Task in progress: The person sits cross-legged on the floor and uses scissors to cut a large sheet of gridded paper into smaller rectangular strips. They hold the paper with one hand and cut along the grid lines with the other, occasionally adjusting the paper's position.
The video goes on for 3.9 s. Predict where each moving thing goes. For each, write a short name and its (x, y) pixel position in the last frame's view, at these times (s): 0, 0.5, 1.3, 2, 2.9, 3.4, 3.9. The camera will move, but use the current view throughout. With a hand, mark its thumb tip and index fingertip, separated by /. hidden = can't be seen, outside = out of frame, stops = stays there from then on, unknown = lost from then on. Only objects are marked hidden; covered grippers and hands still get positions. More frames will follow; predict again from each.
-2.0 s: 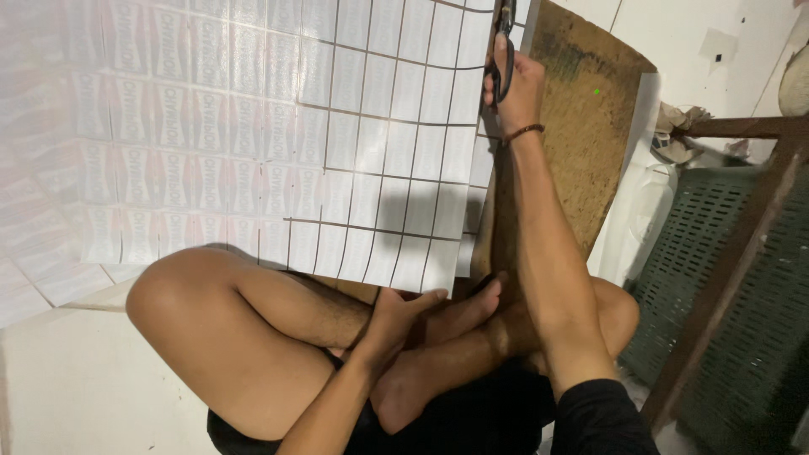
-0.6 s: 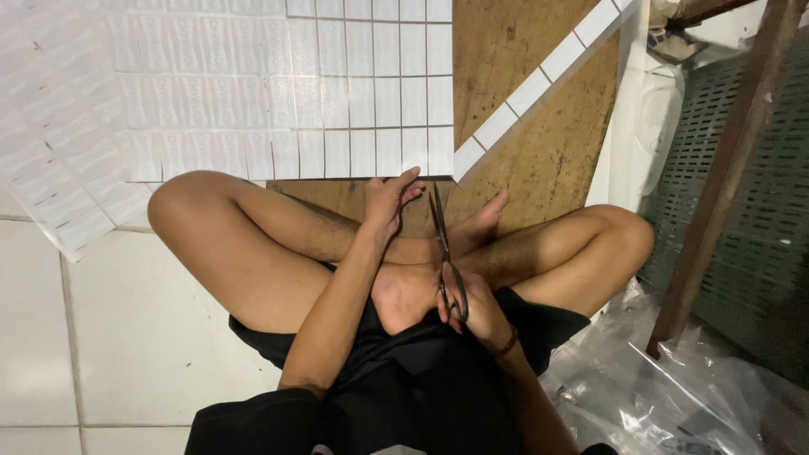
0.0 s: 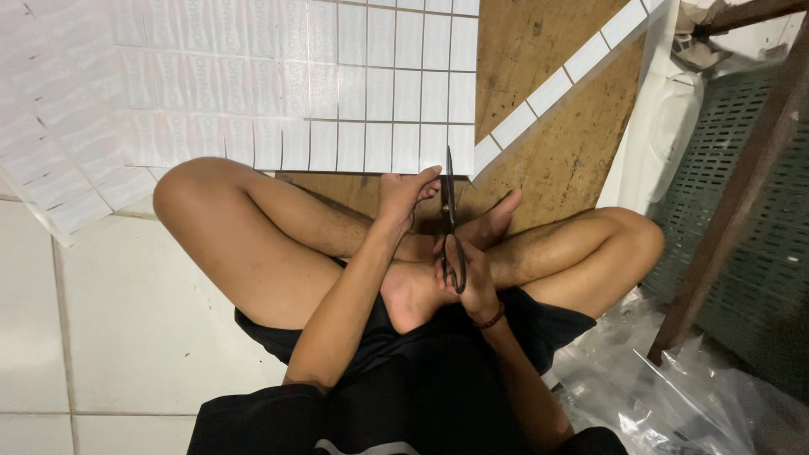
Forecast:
black metal scissors: (451, 212) (453, 212) (453, 212) (451, 214) (453, 193) (453, 178) (453, 160)
right hand: (446, 242)/(433, 259) (450, 240)/(434, 258) (446, 244)/(435, 260) (445, 242)/(438, 262) (448, 220)/(439, 242) (448, 202)/(442, 227) (445, 185)/(441, 211)

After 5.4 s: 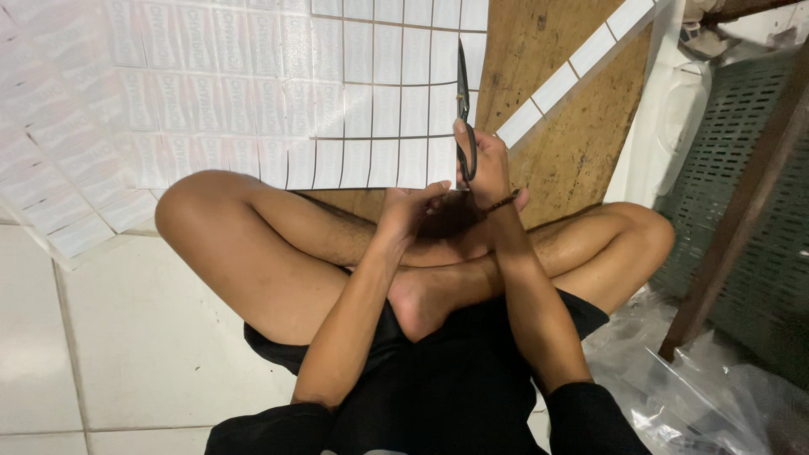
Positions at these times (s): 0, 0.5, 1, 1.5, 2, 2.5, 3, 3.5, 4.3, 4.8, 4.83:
black metal scissors: (463, 99) (464, 79) (468, 50) (470, 22) outside outside outside outside outside outside outside
large gridded label sheet: (301, 63) (298, 60) (298, 57) (296, 56) (294, 51) (294, 44) (289, 44) (286, 47) (288, 44) (285, 37) (285, 36)
left hand: (455, 187)/(444, 199) (454, 188)/(441, 204) (453, 194)/(442, 203) (450, 196)/(433, 207) (450, 200)/(426, 209) (452, 203)/(416, 213) (449, 203)/(418, 222) (450, 206)/(424, 226) (447, 209)/(426, 225) (448, 215)/(438, 217) (449, 215)/(440, 216)
right hand: (459, 130)/(455, 164) (461, 109)/(456, 142) (462, 80)/(460, 117) (464, 50)/(472, 92) (466, 14)/(472, 59) outside/(474, 28) outside outside outside outside outside

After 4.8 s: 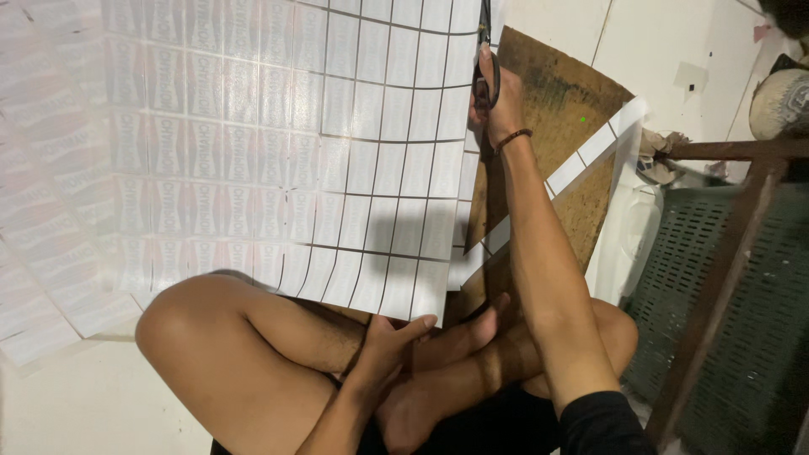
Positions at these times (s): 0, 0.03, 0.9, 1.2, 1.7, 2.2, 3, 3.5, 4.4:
black metal scissors: (485, 30) (485, 29) (479, 35) (484, 33) (470, 201) (519, 222) (524, 245) (461, 344) (446, 372)
large gridded label sheet: (293, 145) (293, 145) (290, 146) (294, 145) (303, 123) (311, 132) (320, 132) (313, 110) (303, 140)
white paper strip: (470, 158) (470, 158) (470, 158) (470, 158) (470, 158) (470, 158) (570, 160) (558, 176) (558, 176)
left hand: (437, 325)/(426, 324) (437, 324)/(428, 323) (441, 320)/(428, 323) (440, 319)/(425, 329) (420, 294)/(411, 285) (419, 297)/(412, 304) (423, 293)/(413, 302) (409, 272)/(400, 284) (423, 282)/(407, 282)
right hand: (483, 55)/(482, 100) (483, 54)/(482, 99) (472, 54)/(491, 97) (477, 52)/(483, 95) (466, 226)/(456, 240) (498, 241)/(487, 254) (504, 259)/(487, 273) (460, 373)/(432, 382) (443, 400)/(431, 446)

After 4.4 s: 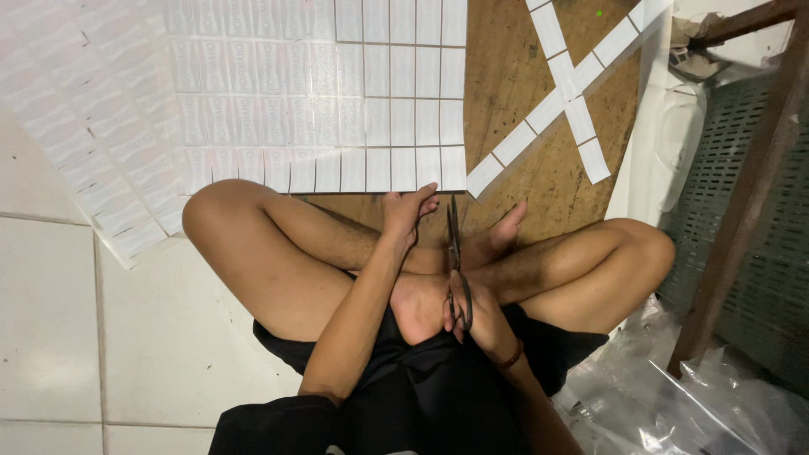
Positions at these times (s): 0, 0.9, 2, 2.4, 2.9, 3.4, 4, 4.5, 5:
black metal scissors: (455, 257) (449, 221) (448, 222) (446, 219) (446, 209) (446, 198) (445, 178) (447, 162) (447, 144)
right hand: (452, 279)/(445, 322) (445, 247)/(435, 267) (440, 249)/(437, 273) (440, 246)/(437, 268) (442, 237)/(436, 260) (444, 220)/(440, 243) (443, 205)/(439, 226) (444, 187)/(439, 210) (444, 169)/(442, 198)

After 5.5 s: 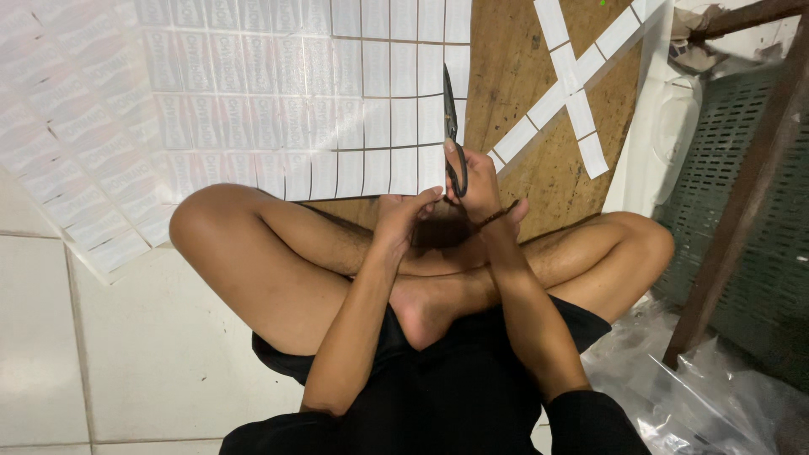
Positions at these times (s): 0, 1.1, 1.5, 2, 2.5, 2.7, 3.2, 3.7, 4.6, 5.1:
black metal scissors: (451, 123) (450, 66) (451, 42) (452, 8) outside outside outside outside outside outside
large gridded label sheet: (310, 70) (303, 68) (303, 70) (301, 66) (298, 62) (298, 62) (299, 62) (299, 62) (291, 41) (289, 44)
left hand: (448, 192)/(438, 204) (441, 197)/(433, 215) (443, 199)/(429, 213) (442, 201)/(418, 213) (442, 205)/(414, 225) (442, 206)/(417, 227) (442, 211)/(429, 225) (443, 214)/(425, 227) (430, 212)/(408, 232) (435, 211)/(424, 216)
right hand: (448, 149)/(446, 180) (448, 93)/(447, 127) (448, 68)/(456, 105) (447, 35)/(457, 76) outside/(456, 43) outside/(454, 32) outside/(454, 1) outside outside outside

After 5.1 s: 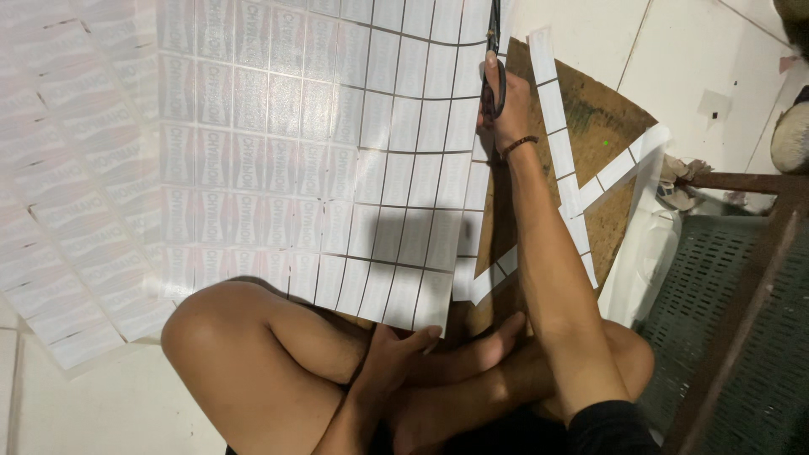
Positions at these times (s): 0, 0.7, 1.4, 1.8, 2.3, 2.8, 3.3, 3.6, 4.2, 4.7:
black metal scissors: (493, 38) (493, 42) (492, 223) (495, 257) (549, 251) (518, 320) (464, 363) (452, 340) (455, 328) (451, 328)
large gridded label sheet: (316, 147) (319, 146) (325, 145) (346, 157) (360, 162) (355, 143) (346, 159) (340, 160) stops
white paper strip: (480, 159) (480, 159) (480, 159) (492, 177) (570, 185) (601, 196) stops
left hand: (440, 334)/(428, 336) (441, 332)/(419, 350) (421, 307)/(412, 313) (406, 295)/(407, 299) (429, 299)/(416, 305) (431, 288)/(422, 292) (437, 288)/(426, 296) (440, 287)/(430, 289) (446, 290)/(437, 292) (445, 292)/(438, 298)
right hand: (490, 60)/(492, 109) (485, 64)/(497, 109) (480, 244)/(472, 256) (484, 282)/(479, 289) (526, 271)/(514, 280) (518, 344)/(487, 358) (455, 403)/(450, 412) (449, 369)/(435, 386) (454, 362)/(436, 378) (448, 362)/(434, 379)

